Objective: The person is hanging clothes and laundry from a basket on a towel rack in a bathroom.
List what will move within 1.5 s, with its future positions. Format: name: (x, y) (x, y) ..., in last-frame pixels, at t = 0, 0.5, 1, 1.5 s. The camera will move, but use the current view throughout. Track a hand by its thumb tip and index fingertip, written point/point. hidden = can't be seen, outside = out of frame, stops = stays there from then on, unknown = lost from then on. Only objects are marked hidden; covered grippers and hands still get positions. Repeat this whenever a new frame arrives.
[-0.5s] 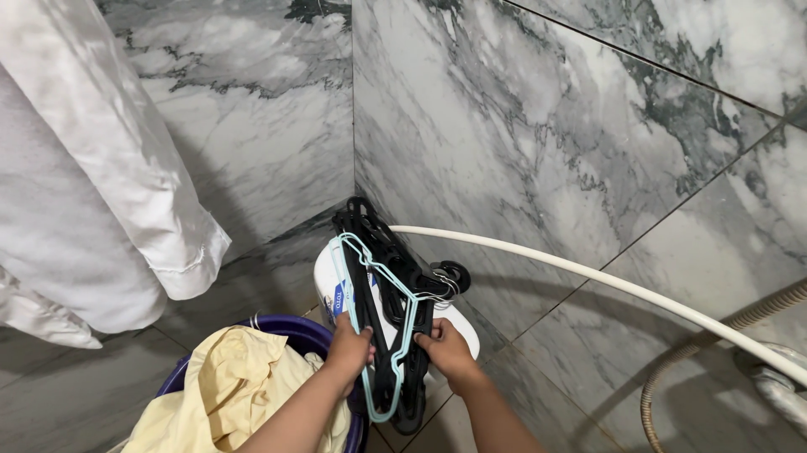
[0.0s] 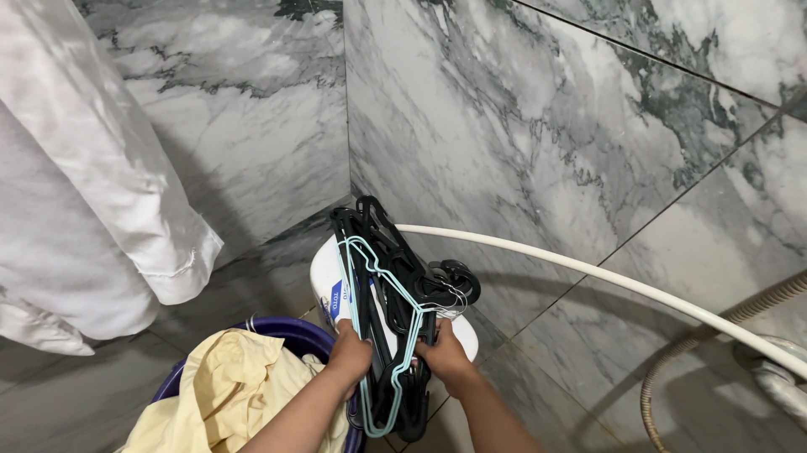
left hand: (367, 341)/(356, 327) (372, 343)/(364, 330) (388, 335)/(371, 334) (367, 303)/(372, 315)
right hand: (415, 342)/(425, 331) (425, 331)/(419, 319) (411, 338)/(410, 333) (420, 319)/(411, 323)

